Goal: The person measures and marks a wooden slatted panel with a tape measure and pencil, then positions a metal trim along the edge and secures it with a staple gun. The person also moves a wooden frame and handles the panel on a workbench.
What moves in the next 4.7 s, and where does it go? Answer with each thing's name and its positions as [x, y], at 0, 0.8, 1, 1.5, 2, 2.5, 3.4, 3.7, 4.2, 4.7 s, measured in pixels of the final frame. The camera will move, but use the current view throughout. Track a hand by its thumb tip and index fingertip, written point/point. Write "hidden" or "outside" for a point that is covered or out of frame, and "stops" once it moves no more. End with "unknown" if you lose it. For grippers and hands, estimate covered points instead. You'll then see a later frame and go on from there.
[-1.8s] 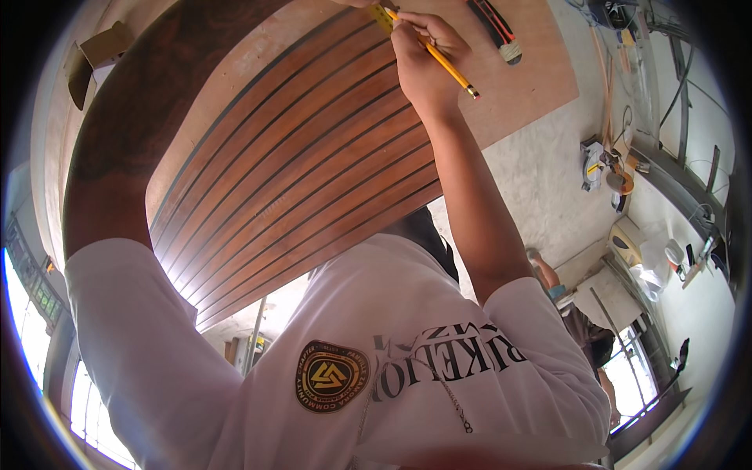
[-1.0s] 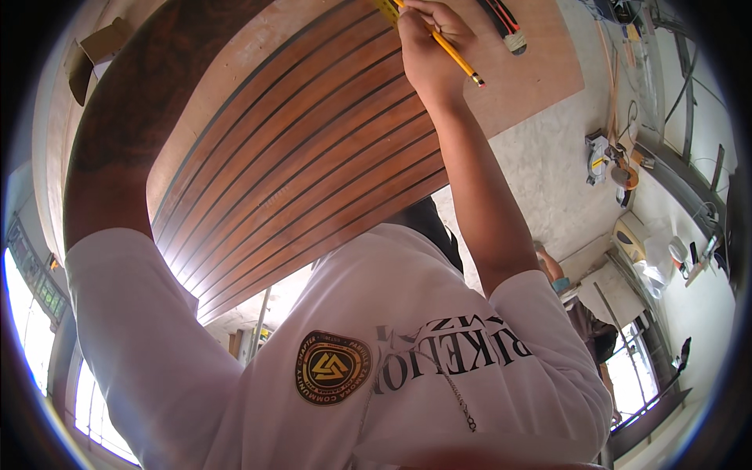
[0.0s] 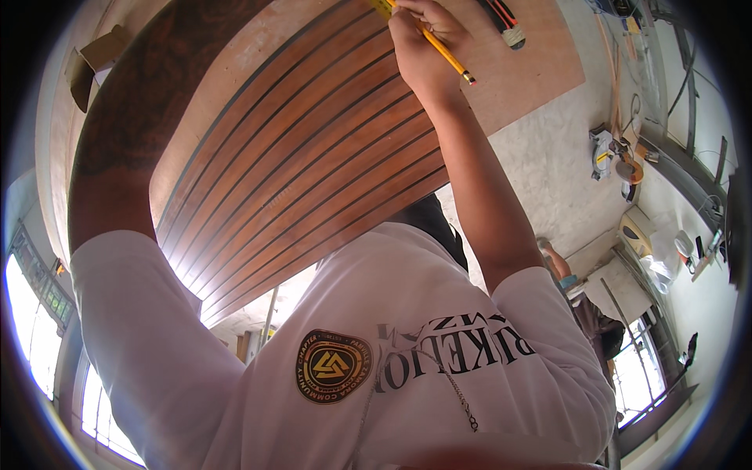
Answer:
yellow pencil: [435, 42] [434, 43] [435, 43] [438, 41] [435, 43] [431, 38] [548, 235] [474, 226] [319, 280] [192, 336]
tape measure with yellow blade: [380, 8] [379, 4] [379, 4] [379, 5] [380, 4] [377, 4] [320, 195] [291, 286] [251, 330] [217, 352]
left hand: outside outside outside outside outside outside [244, 237]/[243, 229] [267, 319]/[269, 316] [255, 354]/[258, 351] [222, 370]/[223, 368]
right hand: [399, 9]/[400, 3] [398, 7]/[399, 1] [396, 8]/[397, 2] [398, 9]/[397, 4] [397, 8]/[398, 1] [394, 4]/outside [544, 207]/[543, 188] [450, 213]/[436, 185] [299, 283]/[296, 272] [196, 339]/[202, 333]

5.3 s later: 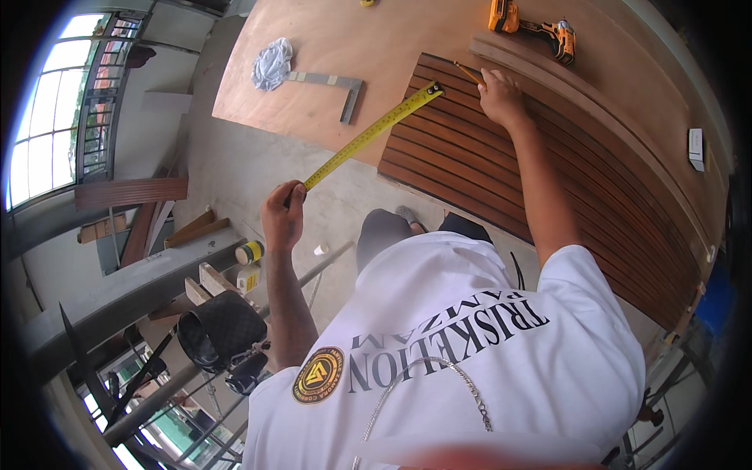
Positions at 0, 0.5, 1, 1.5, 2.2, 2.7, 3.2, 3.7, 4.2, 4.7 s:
yellow pencil: [469, 74] [518, 122] [428, 242] [402, 229] [409, 228] [409, 222] [410, 225] [411, 224] [410, 224] [421, 193]
tape measure with yellow blade: [362, 139] [379, 124] [379, 148] [403, 134] [413, 129] [417, 132] [418, 132] [416, 133] [417, 135] [420, 140]
left hand: [299, 186]/[301, 187] [310, 96]/[310, 97] [353, 83]/[351, 80] [421, 71]/[418, 67] [437, 72]/[436, 64] [442, 76]/[441, 65] [439, 78]/[439, 69] [438, 75]/[440, 67] [441, 78]/[447, 71] [443, 79]/[450, 74]
right hand: [484, 83]/[485, 72] [508, 120]/[513, 111] [405, 229]/[397, 225] [389, 208]/[381, 206] [393, 204]/[387, 203] [393, 206]/[388, 205] [394, 208]/[389, 207] [394, 208]/[390, 207] [395, 209]/[391, 207] [435, 179]/[430, 162]

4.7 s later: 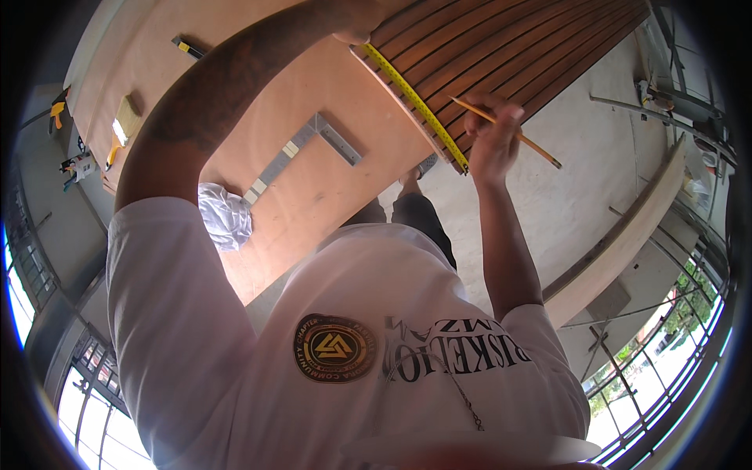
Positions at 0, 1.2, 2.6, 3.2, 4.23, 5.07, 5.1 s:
yellow pencil: [508, 129] [409, 73] [405, 72] [408, 79] [449, 74] [510, 100] [501, 98]
tape measure with yellow blade: [411, 98] [367, 52] [367, 51] [368, 51] [396, 72] [244, 202] [245, 195]
left hand: [360, 34]/[356, 25] [360, 35]/[355, 25] [357, 38]/[354, 29] [359, 42]/[354, 32] [364, 43]/[364, 37] [246, 186]/[241, 181] [248, 181]/[244, 180]
right hand: [513, 107]/[469, 99] [382, 53]/[380, 47] [386, 57]/[384, 48] [384, 57]/[383, 50] [422, 56]/[421, 51] [493, 77]/[491, 66] [479, 76]/[481, 63]

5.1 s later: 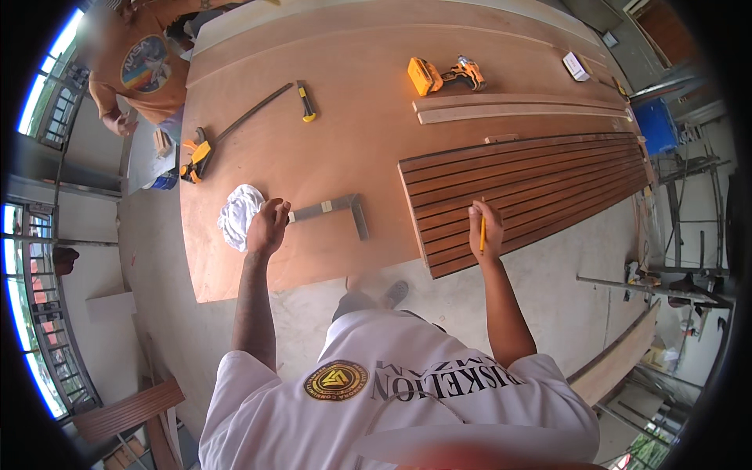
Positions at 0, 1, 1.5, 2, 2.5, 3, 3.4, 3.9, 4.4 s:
yellow pencil: [483, 229] [469, 215] stops
tape measure with yellow blade: [280, 210] [287, 167] stops
left hand: [287, 203]/[281, 204] [331, 232]/[322, 203] stops

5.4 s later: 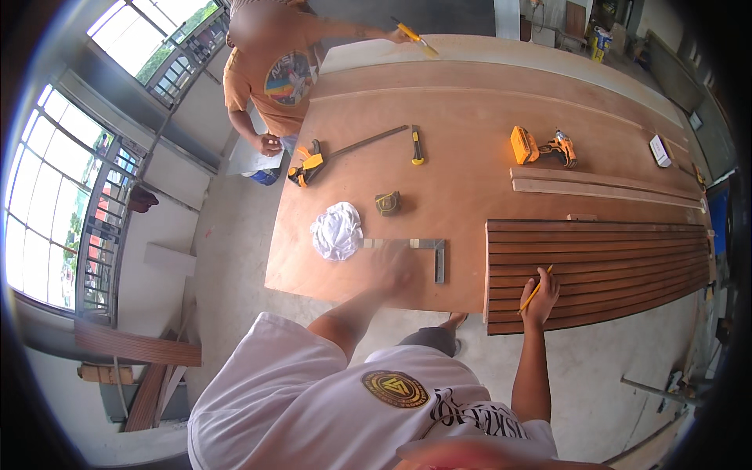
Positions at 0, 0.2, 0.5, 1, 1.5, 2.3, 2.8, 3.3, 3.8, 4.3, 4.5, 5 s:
yellow pencil: [535, 291] [536, 291] [536, 292] [536, 291] [535, 290] [574, 341] [595, 387] hidden hidden [721, 289] hidden hidden
dark wooden slatted panel: [611, 270] [611, 270] [611, 270] [611, 270] [611, 270] [611, 270] [611, 270] [611, 270] [611, 270] [611, 270] [611, 270] [633, 263]
left hand: [406, 274]/[406, 246] [407, 274]/[404, 246] [410, 274]/[406, 245] [411, 273]/[408, 244] [408, 274]/[406, 246] [403, 251]/[404, 239] [568, 281]/[571, 274] [640, 309]/[641, 307] [679, 305]/[682, 300] [694, 281]/[694, 275] [681, 277]/[680, 269] [623, 300]/[610, 304]
right hand: [534, 280]/[542, 269] [534, 280]/[542, 269] [535, 280]/[542, 269] [535, 280]/[543, 268] [535, 279]/[542, 267] [582, 320]/[585, 310] [601, 375]/[604, 370] unknown

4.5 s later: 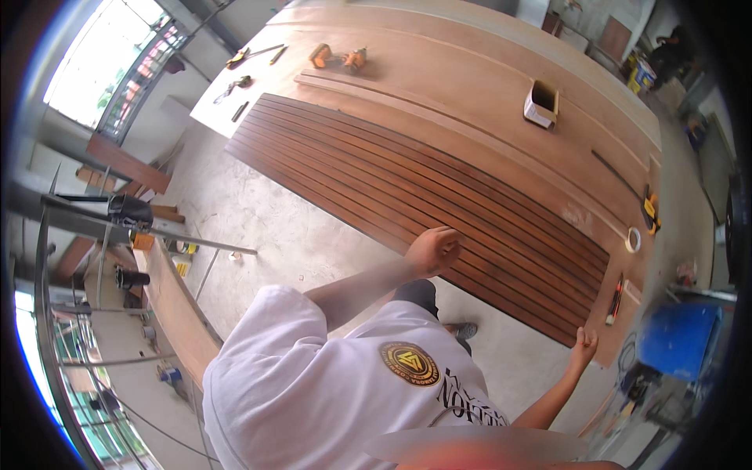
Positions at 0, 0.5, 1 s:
left hand: [456, 250]/[464, 240] [347, 209]/[351, 216] [333, 198]/[343, 195]
right hand: [583, 325]/[591, 325] [588, 300]/[595, 300] [598, 303]/[596, 307]

